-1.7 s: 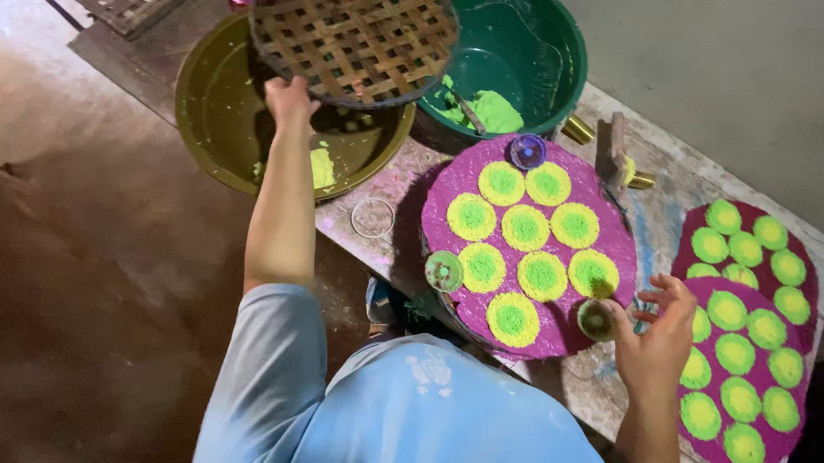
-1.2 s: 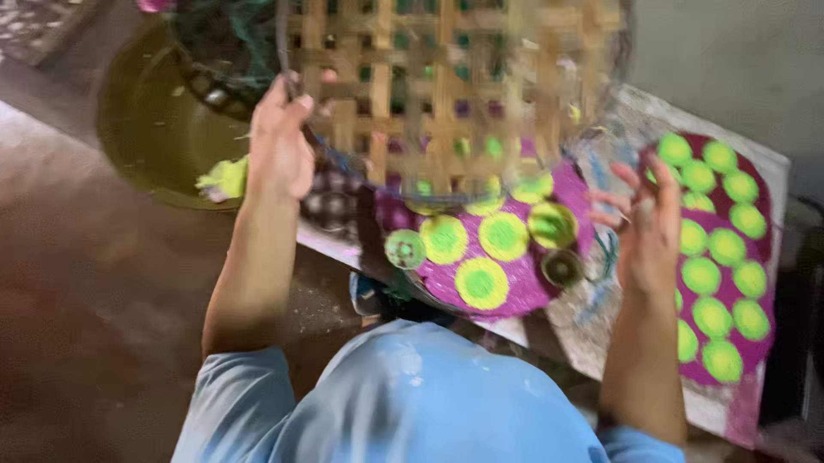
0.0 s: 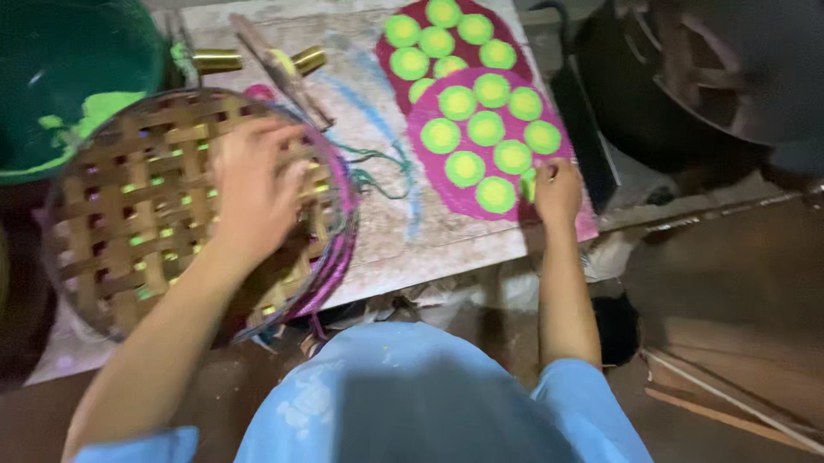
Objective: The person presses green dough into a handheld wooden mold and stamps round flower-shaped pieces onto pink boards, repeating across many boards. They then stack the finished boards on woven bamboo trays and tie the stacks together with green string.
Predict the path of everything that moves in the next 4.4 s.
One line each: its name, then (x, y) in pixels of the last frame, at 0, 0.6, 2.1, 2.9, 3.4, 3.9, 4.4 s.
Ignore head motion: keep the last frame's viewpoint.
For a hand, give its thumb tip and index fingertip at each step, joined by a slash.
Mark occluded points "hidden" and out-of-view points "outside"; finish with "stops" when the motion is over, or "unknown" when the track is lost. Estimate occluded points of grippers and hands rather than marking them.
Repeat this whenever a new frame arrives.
bright pink mat with dough rounds: (489, 141) (493, 141) (202, 211) (197, 205) stops
small purple cup: hidden hidden hidden hidden hidden (232, 73) (38, 112)
small red cup: (260, 95) (260, 95) hidden hidden hidden hidden (35, 85)
left hand: (292, 176)/(284, 143) (426, 117)/(404, 113) (82, 298)/(71, 291) (84, 411)/(66, 419) (80, 374)/(53, 379) (70, 380)/(45, 381) (51, 283)/(22, 270)
right hand: (537, 160)/(544, 163) (565, 141)/(573, 145) (329, 98)/(331, 101) (246, 109)/(219, 113) (262, 106)/(238, 109) (250, 68)/(236, 67) (95, 125)/(69, 114)

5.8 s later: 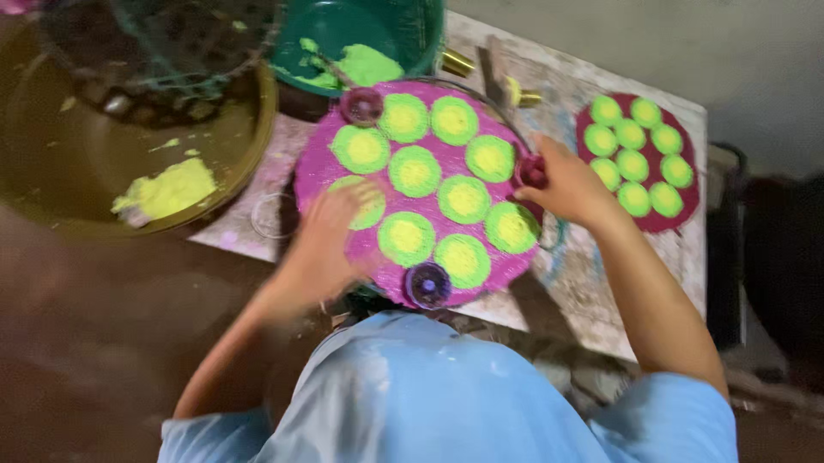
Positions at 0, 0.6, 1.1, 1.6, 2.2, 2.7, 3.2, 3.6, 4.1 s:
dark woven bamboo tray with green string: (161, 32) outside (449, 180) (441, 204) (441, 204) (441, 204) (441, 204) (441, 204) hidden
dark red mat with dough rounds: (635, 159) (635, 159) (635, 159) (635, 159) (640, 190) (628, 281) (660, 272) (648, 140) (446, 161)
left hand: (378, 250)/(368, 184) (157, 20)/outside (326, 176)/(327, 141) (268, 174)/(253, 150) (624, 232)/(656, 205) (619, 222)/(618, 202) (637, 216)/(629, 199) (558, 61)/(538, 60) (328, 162)/(321, 154)
right hand: (520, 194)/(538, 132) (539, 165)/(560, 112) (557, 219)/(554, 228) (568, 229)/(575, 229) (610, 245)/(620, 232) (679, 341)/(683, 337) (744, 313)/(740, 308) (813, 133)/(804, 133) (549, 94)/(545, 97)

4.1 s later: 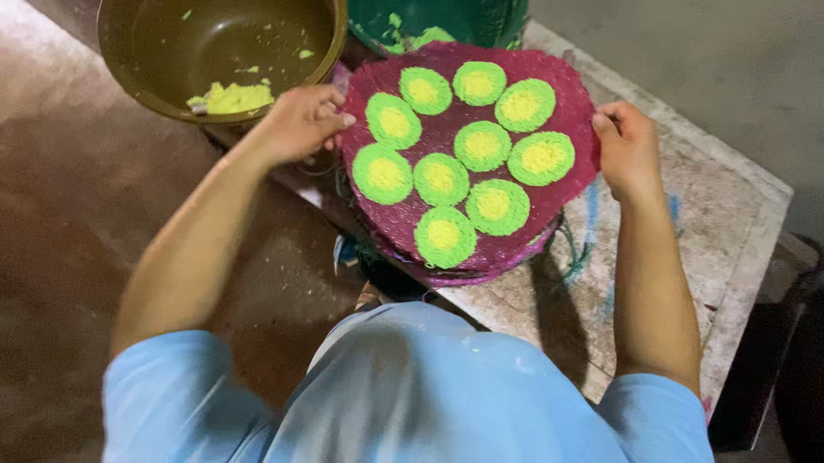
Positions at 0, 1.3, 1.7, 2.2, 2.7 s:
dark red mat with dough rounds: (466, 154) (447, 152) stops
green string loop: (569, 251) (646, 165) (647, 191) (649, 181) (610, 141)
green string loop: hidden hidden (354, 256) (278, 150) (290, 62)
left hand: (348, 119)/(346, 112) (253, 137)/(278, 137) (352, 232)/(345, 234) (231, 96)/(246, 96) outside
right hand: (595, 115)/(591, 117) (695, 161)/(691, 174) (700, 174)/(698, 189) (711, 159)/(707, 172) (665, 124)/(654, 119)

